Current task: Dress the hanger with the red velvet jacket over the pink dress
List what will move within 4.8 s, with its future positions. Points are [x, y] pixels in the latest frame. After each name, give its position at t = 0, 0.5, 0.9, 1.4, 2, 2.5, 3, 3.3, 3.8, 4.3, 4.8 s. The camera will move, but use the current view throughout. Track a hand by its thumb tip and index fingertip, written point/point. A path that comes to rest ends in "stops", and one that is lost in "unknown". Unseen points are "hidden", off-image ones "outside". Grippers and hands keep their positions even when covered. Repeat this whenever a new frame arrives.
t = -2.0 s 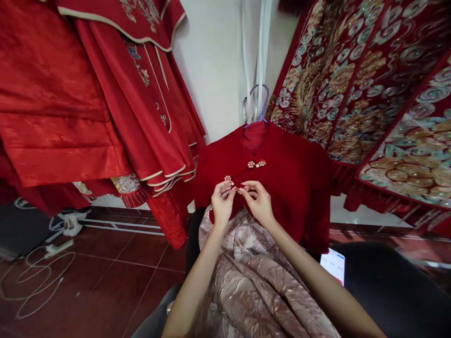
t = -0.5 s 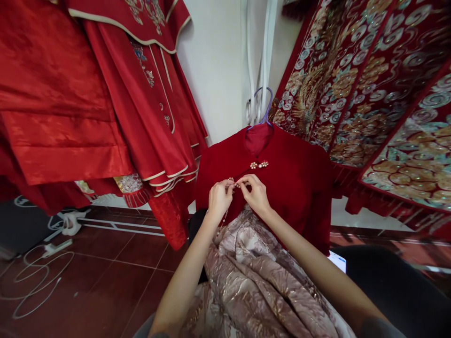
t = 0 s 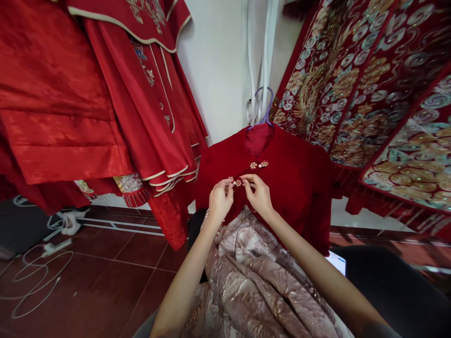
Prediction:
left hand: [232, 186]/[235, 182] [229, 212]/[224, 198] [229, 210]/[225, 202] [232, 206]/[229, 201] [231, 205]/[230, 202] [231, 209]/[230, 203] [236, 206]/[233, 205] [238, 203]/[233, 203] [238, 184]/[237, 181] stops
right hand: [246, 182]/[241, 179] [254, 215]/[253, 209] [251, 216]/[249, 213] [237, 202]/[234, 199] [236, 202]/[233, 199] [246, 209]/[244, 204] [252, 215]/[248, 214] [255, 214]/[251, 213] [258, 212]/[255, 212] [262, 210]/[259, 209] [266, 207]/[262, 207]

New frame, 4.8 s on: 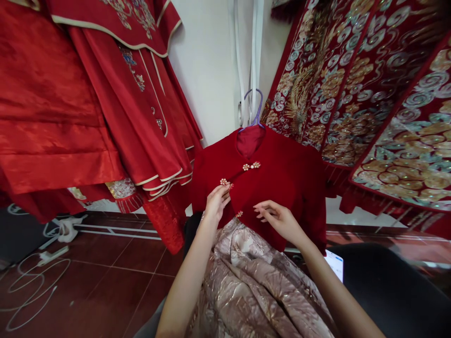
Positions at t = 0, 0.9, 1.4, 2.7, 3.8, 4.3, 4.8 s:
red velvet jacket: [259, 180] [262, 182] [265, 183] [266, 176] [252, 197] [206, 216] [206, 216]
pink brocade dress: [249, 281] [249, 281] [249, 281] [249, 281] [249, 281] [259, 251] [257, 253]
left hand: [230, 185]/[229, 184] [254, 170]/[256, 166] [254, 170]/[255, 169] [222, 161]/[228, 143] [215, 205]/[213, 200] [213, 149]/[215, 148] [205, 151]/[205, 152]
right hand: [260, 209]/[256, 209] [267, 207]/[263, 206] [271, 204]/[266, 202] [284, 161]/[295, 135] [292, 190]/[294, 191] [312, 150]/[311, 148] [319, 146]/[317, 148]

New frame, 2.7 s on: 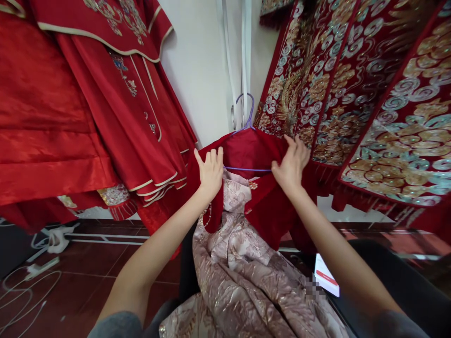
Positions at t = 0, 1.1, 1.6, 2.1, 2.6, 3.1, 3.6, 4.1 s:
red velvet jacket: [259, 178] [247, 199] [201, 221] stops
pink brocade dress: [241, 268] [241, 268] [251, 255] [250, 257] [246, 261] [247, 262] [247, 262] [246, 258]
left hand: [216, 164]/[222, 147] [211, 209]/[209, 203] [207, 153]/[209, 152] [200, 155]/[199, 156] [207, 178]/[206, 178] [215, 161]/[218, 162] [216, 162]/[217, 163] [204, 163]/[204, 164]
right hand: [277, 162]/[286, 138] [286, 191]/[288, 192] [303, 152]/[302, 150] [310, 148]/[308, 149] [312, 187]/[310, 187] [323, 191]/[323, 184] [326, 163]/[329, 161] [286, 147]/[284, 144]

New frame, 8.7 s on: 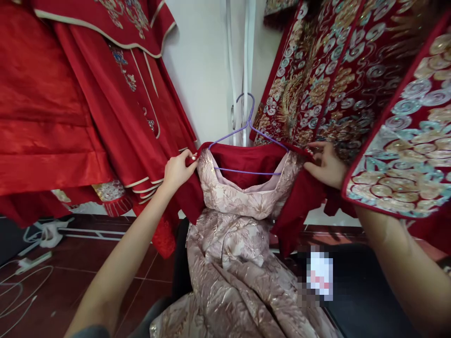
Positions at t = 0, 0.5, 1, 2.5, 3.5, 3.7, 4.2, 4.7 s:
red velvet jacket: [252, 167] [258, 187] [256, 187] [255, 184] [252, 185] stops
left hand: [198, 162]/[194, 160] [242, 177]/[239, 179] [238, 175]/[238, 173] [240, 174]/[242, 172] [218, 194]/[212, 189] [217, 194]/[211, 189] [219, 192]/[215, 187] [217, 195]/[215, 189]
right hand: [305, 162]/[308, 145] [248, 185]/[248, 170] [247, 175]/[249, 169] [241, 191]/[255, 161] [229, 205]/[225, 193] [224, 196]/[223, 189] [222, 190]/[218, 186] [225, 190]/[221, 184]

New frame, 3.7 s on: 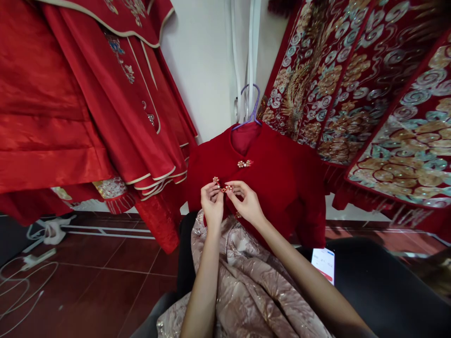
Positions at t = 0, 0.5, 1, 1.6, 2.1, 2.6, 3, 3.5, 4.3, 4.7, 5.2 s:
left hand: [221, 190]/[214, 185] [223, 189]/[219, 183] [221, 191]/[218, 185] [226, 217]/[217, 199] [216, 213]/[206, 201] [220, 213]/[215, 205] [219, 213]/[219, 208] [223, 211]/[222, 208] [215, 213]/[215, 210] [224, 214]/[223, 209] [225, 210]/[222, 210]
right hand: [228, 192]/[227, 185] [226, 186]/[222, 182] [229, 186]/[225, 179] [238, 216]/[237, 214] [237, 217]/[235, 214] [228, 208]/[225, 205] [227, 209]/[223, 205] [227, 207]/[223, 204] [243, 215]/[239, 212] [233, 228]/[228, 209] [231, 229]/[227, 211]

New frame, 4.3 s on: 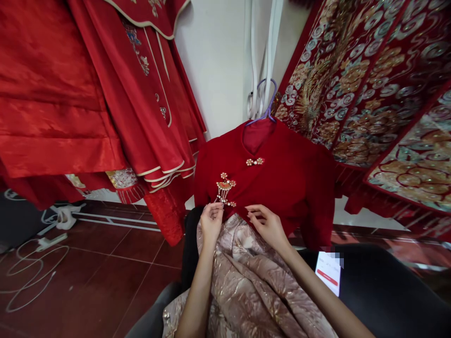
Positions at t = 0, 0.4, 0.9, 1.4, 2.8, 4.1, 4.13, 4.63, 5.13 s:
red velvet jacket: [265, 177] [265, 176] [265, 176] [265, 177] [265, 177] [269, 180] [269, 180] [267, 152] hidden
left hand: [222, 209]/[222, 206] [231, 210]/[230, 205] [232, 206]/[229, 206] [233, 207]/[230, 205] [236, 177]/[240, 179] [238, 155]/[242, 140] [235, 155]/[239, 139] [203, 147]/[196, 137] unknown
right hand: [250, 212]/[246, 209] [241, 224]/[236, 205] [239, 225]/[235, 207] [238, 225]/[235, 207] [258, 220]/[256, 210] [265, 151]/[284, 124] [269, 153]/[286, 125] [327, 154]/[325, 145] unknown

